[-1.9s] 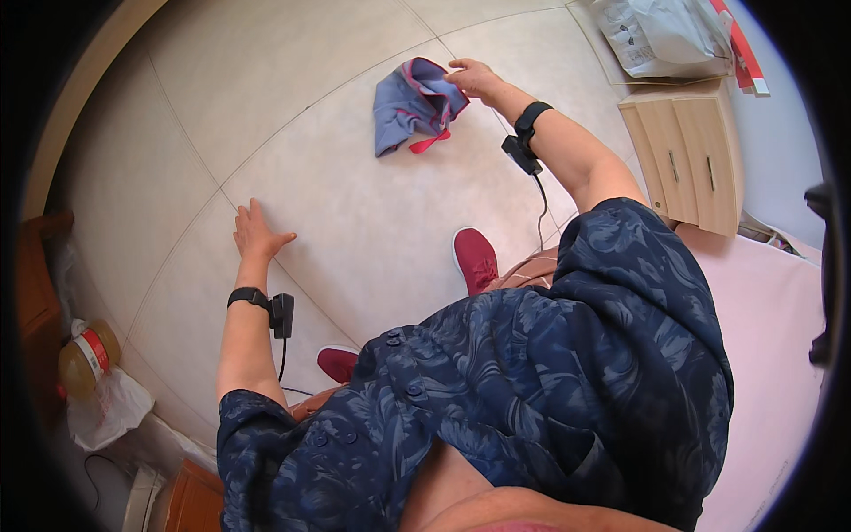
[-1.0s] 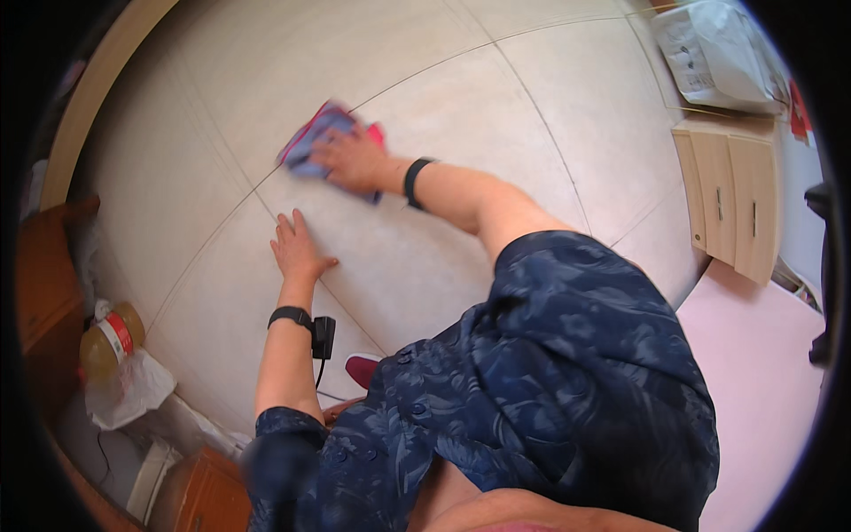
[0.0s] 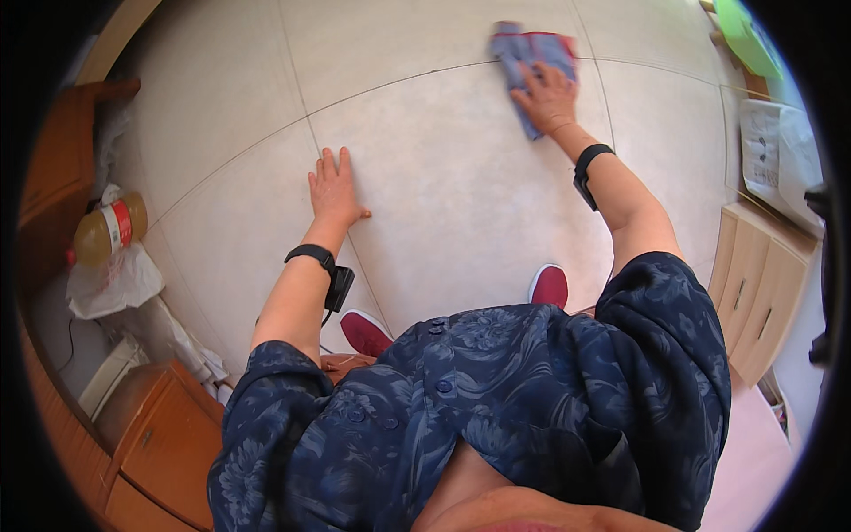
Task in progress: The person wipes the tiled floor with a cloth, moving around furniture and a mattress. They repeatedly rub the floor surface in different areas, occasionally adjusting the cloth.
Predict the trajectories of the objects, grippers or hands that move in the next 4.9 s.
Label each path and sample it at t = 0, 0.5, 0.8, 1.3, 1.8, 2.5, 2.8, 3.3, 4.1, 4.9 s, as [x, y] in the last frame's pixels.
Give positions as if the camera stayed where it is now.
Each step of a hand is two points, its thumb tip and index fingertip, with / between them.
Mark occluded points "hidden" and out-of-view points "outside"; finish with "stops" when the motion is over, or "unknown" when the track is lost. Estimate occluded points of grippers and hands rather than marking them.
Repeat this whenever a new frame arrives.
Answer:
blue cloth with pink trim: [532, 66] [395, 155] [567, 81] [303, 224] [462, 41] [525, 77] [387, 240] [514, 69] [434, 78] [326, 210]
left hand: [364, 213]/[341, 150] [319, 215]/[311, 176] [281, 303]/[267, 282] [301, 296]/[293, 288] [303, 293]/[296, 299] [299, 289]/[292, 297] [300, 281]/[292, 288] [291, 297]/[286, 304] [289, 294]/[284, 302] [374, 238]/[353, 206]
right hand: [516, 92]/[520, 65] [428, 185]/[398, 176] [545, 86]/[561, 71] [332, 236]/[309, 237] [444, 67]/[448, 42] [516, 100]/[516, 75] [422, 262]/[398, 257] [492, 84]/[501, 63] [427, 109]/[423, 83] [497, 202]/[483, 173]

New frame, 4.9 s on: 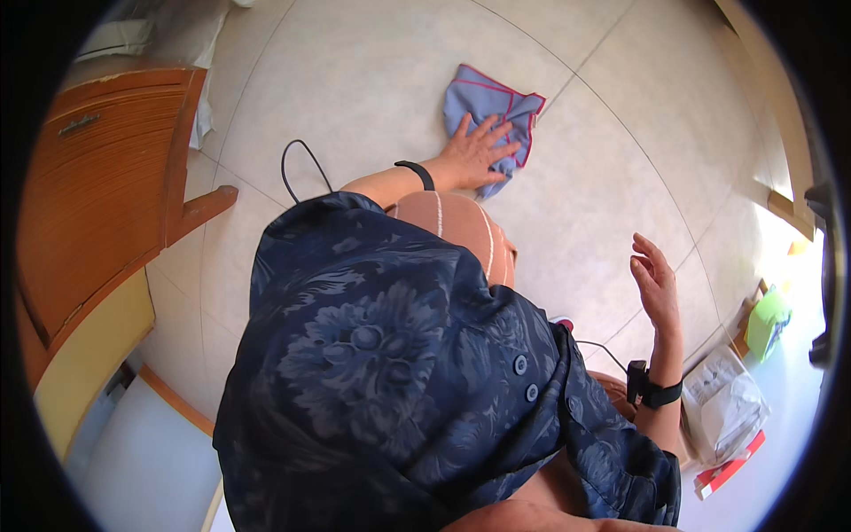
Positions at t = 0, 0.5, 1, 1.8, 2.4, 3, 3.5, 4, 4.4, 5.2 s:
blue cloth with pink trim: [491, 117] [278, 216] [313, 80] [251, 81] [288, 131] [352, 46] [572, 164] [526, 104] [650, 210] [634, 362]
left hand: [498, 175]/[514, 140] [306, 181]/[276, 192] [362, 87]/[331, 64] [282, 74]/[254, 66] [329, 127]/[293, 122] [392, 60]/[362, 33] [557, 190]/[579, 168] [451, 127]/[461, 112] [454, 102]/[466, 94] [575, 172]/[589, 168]
right hand: [632, 259]/[635, 236] [631, 261]/[633, 235] [625, 261]/[626, 235] [616, 252]/[615, 231] [609, 253]/[611, 233] [606, 286]/[611, 266] [611, 276]/[616, 259] [509, 150]/[505, 121] [635, 210]/[657, 203] [640, 371]/[645, 366]

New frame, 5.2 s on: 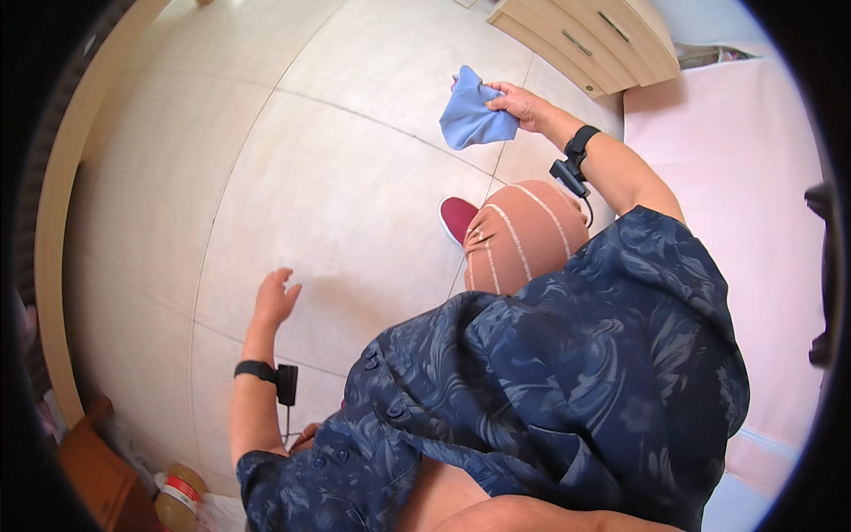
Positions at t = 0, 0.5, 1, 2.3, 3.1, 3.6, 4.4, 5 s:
blue cloth with pink trim: [475, 113] [529, 130] [340, 197] [249, 181] [210, 236] [396, 238] [596, 189] [424, 148]
left hand: [298, 289]/[289, 273] [297, 303]/[285, 291] [291, 303]/[270, 282] [298, 331]/[242, 299] [301, 318]/[244, 285] [296, 304]/[241, 275] [300, 311]/[251, 282] [338, 292]/[301, 231]
right hand: [483, 103]/[477, 89] [533, 141]/[554, 139] [365, 198]/[343, 193] [287, 175]/[259, 183] [237, 220]/[219, 233] [426, 212]/[397, 225] [589, 182]/[595, 177] [449, 150]/[423, 142]

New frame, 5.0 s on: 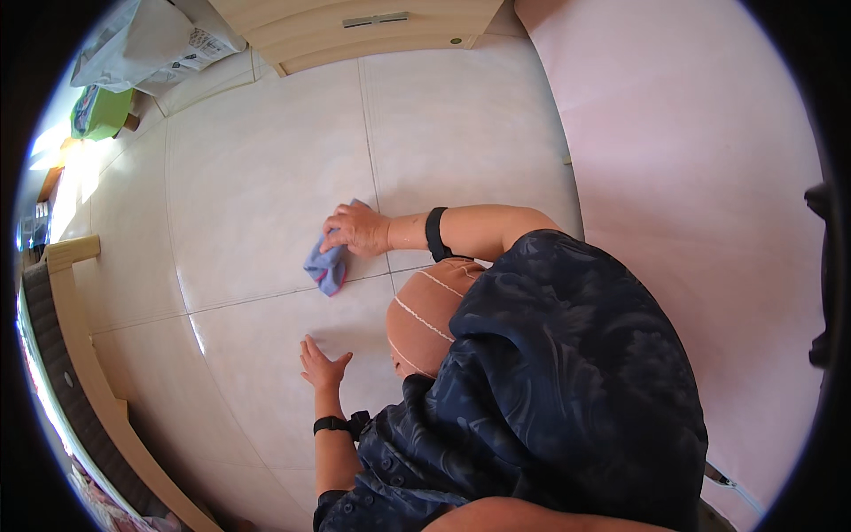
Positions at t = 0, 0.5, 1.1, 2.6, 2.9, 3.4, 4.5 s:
blue cloth with pink trim: [331, 255] [375, 91] [555, 111] [440, 119] [328, 256] [310, 166] [345, 255]
left hand: [349, 360]/[305, 337] [358, 372]/[309, 348] [359, 375]/[313, 348] [350, 358]/[312, 342] [340, 369]/[304, 364] [320, 415]/[283, 418] [332, 415]/[288, 407]
right hand: [349, 240]/[327, 253] [389, 115]/[376, 98] [545, 130]/[558, 115] [425, 140]/[423, 108] [371, 260]/[348, 261] [328, 184]/[304, 162] [357, 243]/[337, 218]

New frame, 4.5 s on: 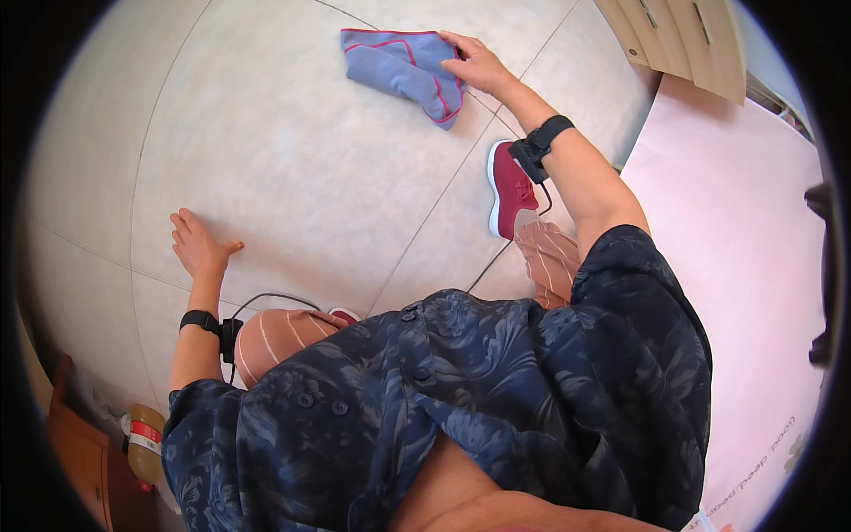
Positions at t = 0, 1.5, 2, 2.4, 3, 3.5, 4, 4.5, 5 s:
blue cloth with pink trim: [406, 70] [548, 166] [487, 115] [563, 96] [430, 124] [354, 205] [501, 38] [317, 236] [456, 80]
left hand: [230, 246]/[182, 208] [180, 254]/[135, 232] [201, 253]/[157, 223] [206, 264]/[153, 232] [212, 257]/[162, 227] [212, 256]/[162, 228] [222, 260]/[169, 227] [221, 261]/[167, 229] [211, 260]/[160, 230]
right hand: [435, 70]/[434, 35] [529, 172]/[548, 163] [496, 142]/[499, 123] [547, 100]/[562, 92] [464, 145]/[452, 127] [392, 205]/[367, 203] [485, 48]/[501, 34] [349, 223]/[327, 235] [455, 87]/[451, 66]

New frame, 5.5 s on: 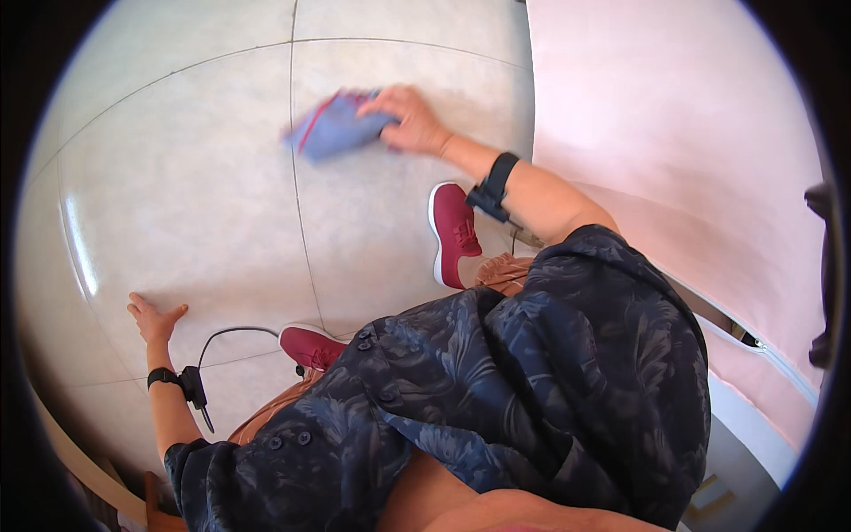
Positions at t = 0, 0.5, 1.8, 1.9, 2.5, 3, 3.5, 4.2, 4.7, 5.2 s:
blue cloth with pink trim: [338, 125] [350, 187] [455, 115] [408, 118] [479, 116] [511, 190] [317, 241] [263, 104] [241, 195] [192, 266]
left hand: [180, 308]/[131, 291] [173, 311]/[128, 296] [174, 309]/[131, 294] [173, 309]/[131, 294] [166, 310]/[132, 298] [173, 314]/[131, 300] [185, 303]/[137, 293] [323, 424]/[322, 427] [303, 402]/[297, 401] [273, 379]/[263, 377]
right hand: [393, 128]/[371, 117] [396, 175]/[374, 174] [449, 151]/[460, 126] [407, 166]/[414, 136] [490, 127]/[489, 107] [500, 200]/[509, 194] [365, 255]/[335, 241] [295, 132]/[270, 121] [264, 176]/[227, 183] [230, 247]/[213, 261]

